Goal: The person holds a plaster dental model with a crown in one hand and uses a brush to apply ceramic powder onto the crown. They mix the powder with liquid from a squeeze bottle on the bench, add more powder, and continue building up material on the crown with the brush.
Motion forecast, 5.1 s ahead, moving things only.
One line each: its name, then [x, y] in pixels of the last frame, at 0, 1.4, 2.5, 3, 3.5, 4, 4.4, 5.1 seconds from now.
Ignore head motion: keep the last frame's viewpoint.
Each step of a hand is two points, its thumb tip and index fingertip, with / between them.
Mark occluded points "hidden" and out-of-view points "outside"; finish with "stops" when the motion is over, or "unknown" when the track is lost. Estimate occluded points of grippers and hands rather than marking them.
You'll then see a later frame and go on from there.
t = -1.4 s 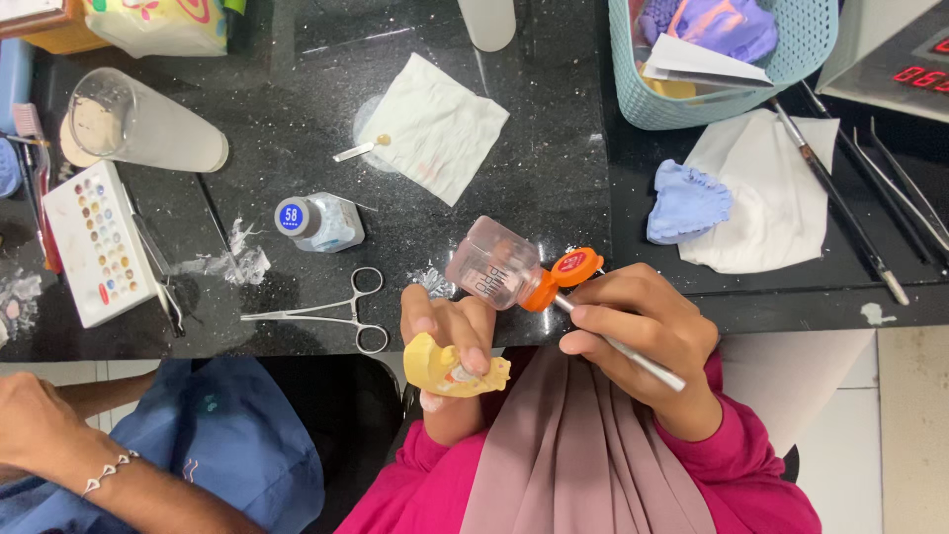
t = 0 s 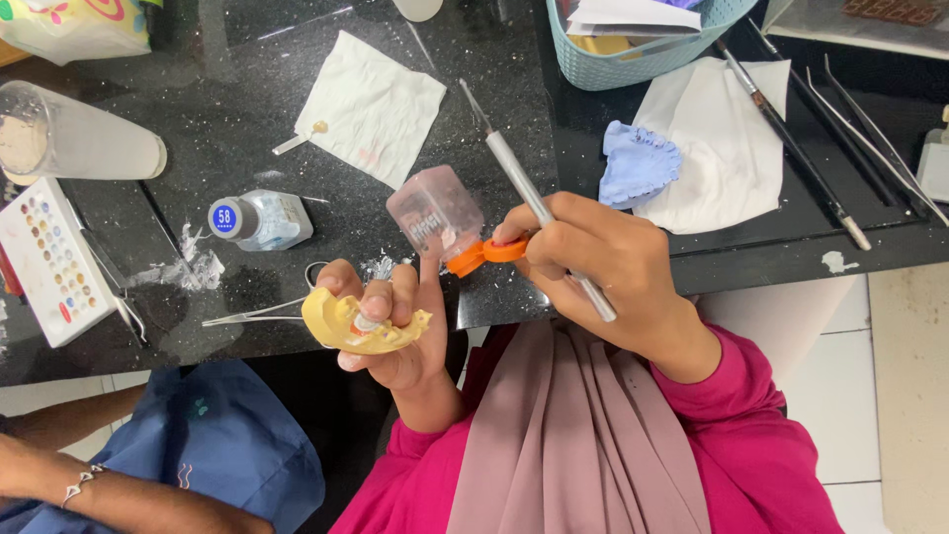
yellow plaster dental model with crown: [360, 326] [358, 324] [359, 312] [362, 314] [363, 315] [354, 321] [350, 321] [382, 323]
silver craft knife: [537, 203] [492, 215] [481, 219] [482, 211] [485, 217] [569, 151] [555, 179] [602, 223]
clear powder bottle with orange flip cap: [440, 220] [442, 193] [445, 199] [434, 193] [432, 194] [466, 174] [446, 205] [461, 247]
left hand: [342, 365]/[337, 284] [343, 361]/[338, 282] [346, 350]/[343, 273] [346, 349]/[347, 269] [347, 349]/[348, 269] [335, 359]/[337, 285] [331, 359]/[331, 280] [360, 359]/[361, 286]
right hand: [514, 256]/[549, 262] [498, 250]/[492, 241] [498, 256]/[493, 249] [499, 248]/[488, 238] [492, 257]/[491, 247] [520, 205]/[570, 215] [513, 239]/[574, 251] [562, 321]/[599, 296]

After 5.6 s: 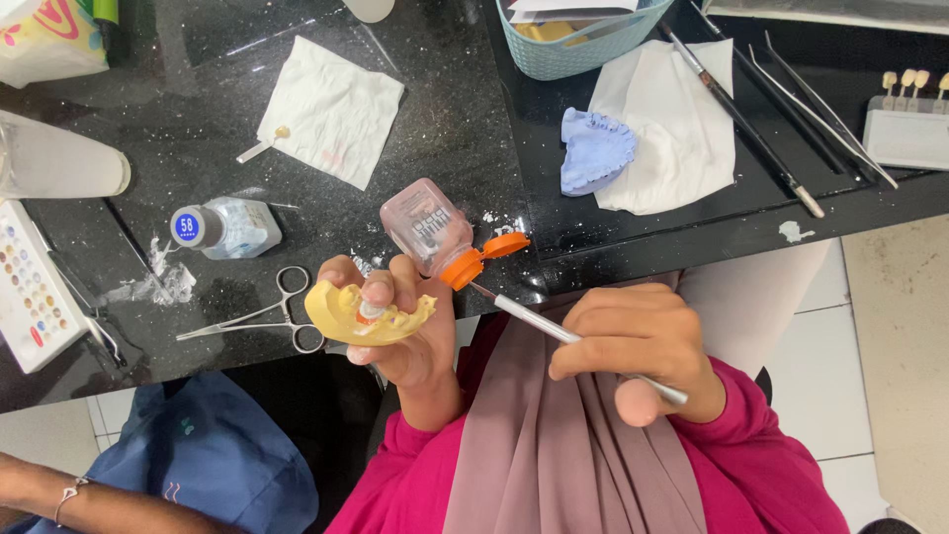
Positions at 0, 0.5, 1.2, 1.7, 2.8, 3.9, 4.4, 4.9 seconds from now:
yellow plaster dental model with crown: [365, 317] [386, 349] [418, 361] [434, 358] [431, 352] [364, 344] [304, 371] [299, 367]
silver craft knife: [580, 343] [526, 316] [530, 311] [541, 287] [547, 281] [548, 314] [513, 280] [502, 276]
clear powder bottle with orange flip cap: [432, 231] [418, 240] [443, 247] [447, 245] [447, 242] [388, 243] [333, 267] [329, 264]
left hand: [358, 361]/[345, 286] [385, 380]/[357, 303] [411, 390]/[382, 324] [439, 400]/[399, 324] [431, 399]/[393, 319] [93, 261]/[96, 271] [340, 360]/[330, 347] [298, 395]/[277, 338]
right hand: [639, 422]/[569, 363] [529, 358]/[529, 312] [492, 331]/[515, 299] [529, 300]/[543, 272] [547, 288]/[562, 267] [592, 327]/[603, 305] [542, 280]/[558, 279] [510, 275]/[523, 270]

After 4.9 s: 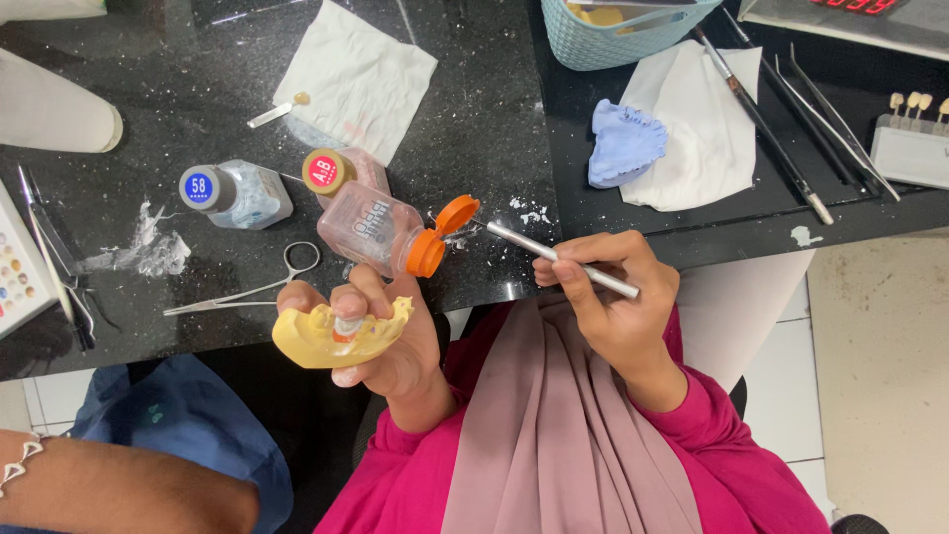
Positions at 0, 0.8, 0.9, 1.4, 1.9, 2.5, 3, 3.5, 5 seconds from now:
yellow plaster dental model with crown: [340, 338] [341, 331] [341, 332] [343, 332] [346, 327] [351, 323] [355, 323] [381, 323] [445, 338]
silver craft knife: [552, 257] [544, 261] [544, 261] [545, 261] [547, 262] [547, 259] [550, 259] [644, 317] [570, 280]
clear powder bottle with orange flip cap: [377, 231] [381, 227] [380, 227] [382, 228] [386, 224] [391, 221] [394, 221] [421, 221] [468, 226]
left hand: [341, 368]/[314, 308] [347, 370]/[314, 299] [348, 372]/[312, 300] [351, 372]/[314, 301] [352, 366]/[315, 293] [360, 364]/[326, 293] [363, 365]/[330, 296] [384, 364]/[350, 287] [454, 378]/[412, 307]
right hand: [561, 255]/[573, 251] [552, 266]/[561, 261] [552, 267]/[561, 261] [552, 265]/[561, 262] [554, 267]/[563, 265] [552, 264]/[562, 261] [553, 267]/[565, 261] [698, 331]/[696, 300] [584, 298]/[582, 266]

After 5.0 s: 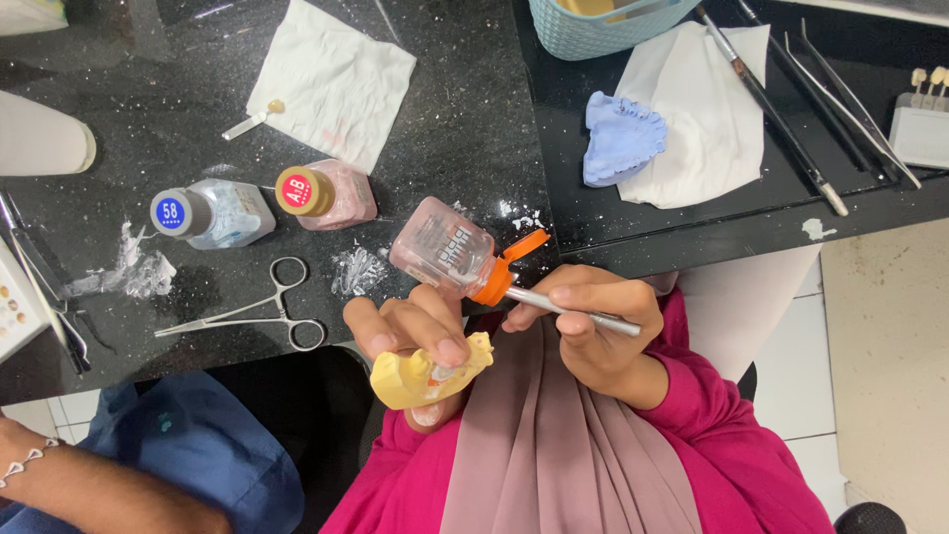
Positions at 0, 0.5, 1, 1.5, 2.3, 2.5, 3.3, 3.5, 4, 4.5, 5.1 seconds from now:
yellow plaster dental model with crown: [429, 374] [391, 376] [325, 390] [332, 379] [332, 376] [332, 376] [332, 372] [332, 372] [333, 371] [340, 366] [343, 371]
silver craft knife: [560, 306] [554, 306] [572, 292] [540, 277] [540, 285] [533, 284] [535, 285] [538, 287] [534, 283] [541, 278] [550, 285]
clear powder bottle with orange flip cap: [449, 252] [414, 250] [347, 261] [361, 255] [361, 253] [360, 253] [363, 250] [363, 249] [365, 249] [369, 247] [374, 250]
left hand: [440, 416]/[392, 343] [406, 409]/[353, 345] [358, 422]/[295, 355] [353, 418]/[295, 349] [349, 416]/[297, 342] [351, 415]/[302, 342] [350, 412]/[294, 335] [351, 413]/[293, 334] [355, 412]/[301, 337] [352, 411]/[305, 335] [359, 409]/[312, 336]
right hand: [575, 327]/[573, 289] [605, 336]/[598, 291] [625, 318]/[619, 284] [541, 296]/[559, 278] [534, 302]/[553, 290] [531, 302]/[551, 291] [534, 297]/[553, 291] [534, 298]/[554, 291] [534, 298]/[552, 287] [539, 292]/[553, 280] [542, 302]/[561, 294]

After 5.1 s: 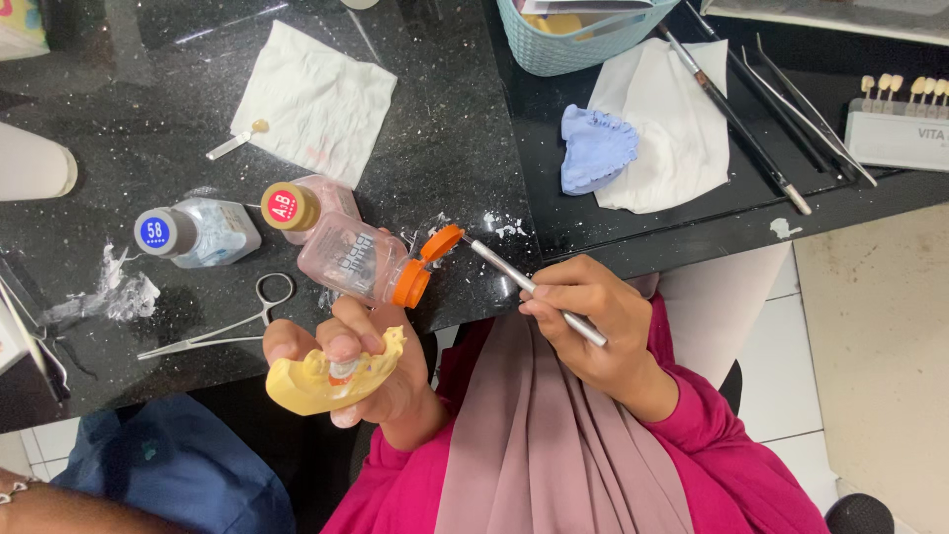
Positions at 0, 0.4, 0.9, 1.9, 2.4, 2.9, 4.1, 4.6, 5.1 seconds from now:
yellow plaster dental model with crown: [332, 380] [338, 384] [324, 345] [306, 378] [303, 374] [304, 372] stops
silver craft knife: [532, 288] [533, 293] [653, 234] [520, 13] [517, 225] [508, 298] [497, 287] stops
clear powder bottle with orange flip cap: [360, 261] [369, 261] [418, 235] [431, 99] [426, 93] stops
left hand: [349, 417]/[300, 346] [351, 426]/[303, 348] [310, 405]/[312, 306] [305, 420]/[270, 333] [299, 422]/[265, 334] [302, 418]/[267, 330] stops
right hand: [525, 305]/[543, 296] [528, 310]/[544, 301] [663, 325]/[630, 288] [451, 36]/[492, 32] [575, 298]/[522, 244] [506, 304]/[525, 299] [495, 294]/[512, 289] stops

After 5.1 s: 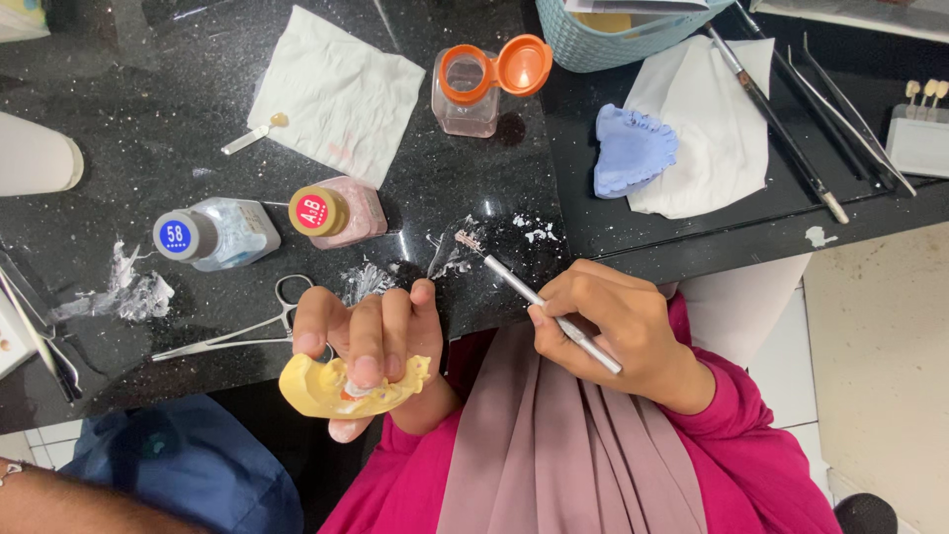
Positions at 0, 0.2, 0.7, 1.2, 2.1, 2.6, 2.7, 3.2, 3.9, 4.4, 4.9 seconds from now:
right hand: [535, 307]/[556, 307] [539, 301]/[562, 300] [536, 309]/[556, 306] [533, 304]/[555, 303] [536, 310]/[560, 305] [536, 318]/[549, 317] [543, 321]/[555, 316] [536, 319]/[561, 322] [526, 325]/[551, 325] [544, 314]/[567, 304] [538, 302]/[558, 295]

